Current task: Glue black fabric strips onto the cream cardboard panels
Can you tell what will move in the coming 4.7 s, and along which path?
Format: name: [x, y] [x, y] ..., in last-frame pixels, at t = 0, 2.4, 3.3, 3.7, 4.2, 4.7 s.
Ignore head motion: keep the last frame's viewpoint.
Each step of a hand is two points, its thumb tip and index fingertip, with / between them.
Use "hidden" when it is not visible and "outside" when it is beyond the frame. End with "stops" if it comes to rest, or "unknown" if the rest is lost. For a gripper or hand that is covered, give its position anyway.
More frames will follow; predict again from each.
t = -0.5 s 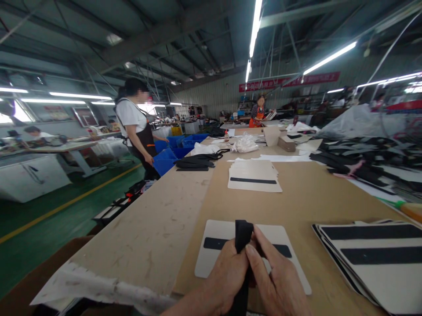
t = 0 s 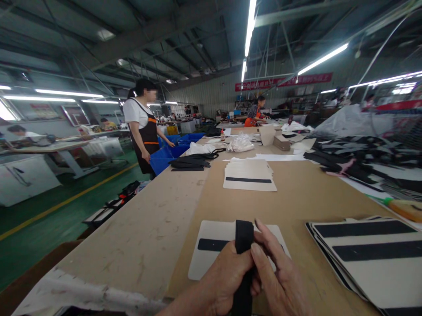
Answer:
bunch of black fabric strips: [243, 265] [199, 209] [178, 249] [179, 250] [178, 251] [172, 247]
black fabric strip: hidden [272, 211] [246, 227] [238, 231] [238, 233] [239, 227]
left hand: [269, 244]/[268, 262] [231, 188]/[226, 170] [201, 247]/[209, 241] [200, 250]/[205, 246] [201, 253]/[208, 231] [194, 252]/[208, 233]

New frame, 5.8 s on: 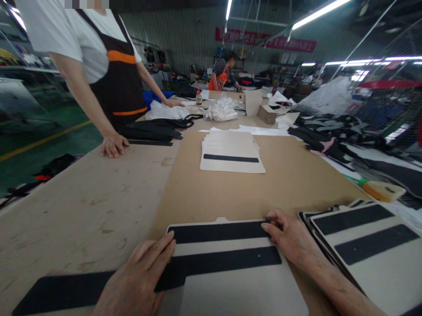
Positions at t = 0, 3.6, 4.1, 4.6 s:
bunch of black fabric strips: [105, 286] [139, 202] [152, 216] outside
cream cardboard panel: [231, 154] hidden [229, 183] [225, 267]
left hand: [149, 281]/[176, 243] [186, 182]/[190, 182] [193, 203]/[198, 200] outside

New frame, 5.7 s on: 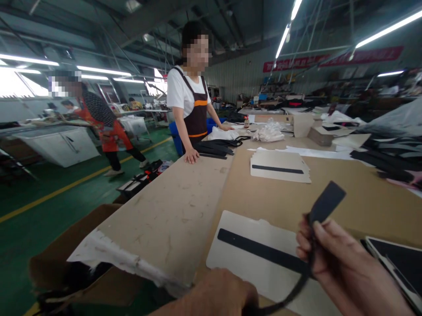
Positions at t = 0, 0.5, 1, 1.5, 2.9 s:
bunch of black fabric strips: [228, 311] [196, 238] [194, 240] [194, 240] [191, 233]
black fabric strip: [310, 259] [266, 231] stops
left hand: outside [223, 236]/[227, 231] [221, 236]/[228, 232] [219, 238]/[227, 232] [211, 237]/[225, 230]
right hand: [308, 229]/[298, 231] [243, 215]/[243, 222] [242, 217]/[241, 223] [242, 217]/[241, 223] [307, 238]/[306, 236]

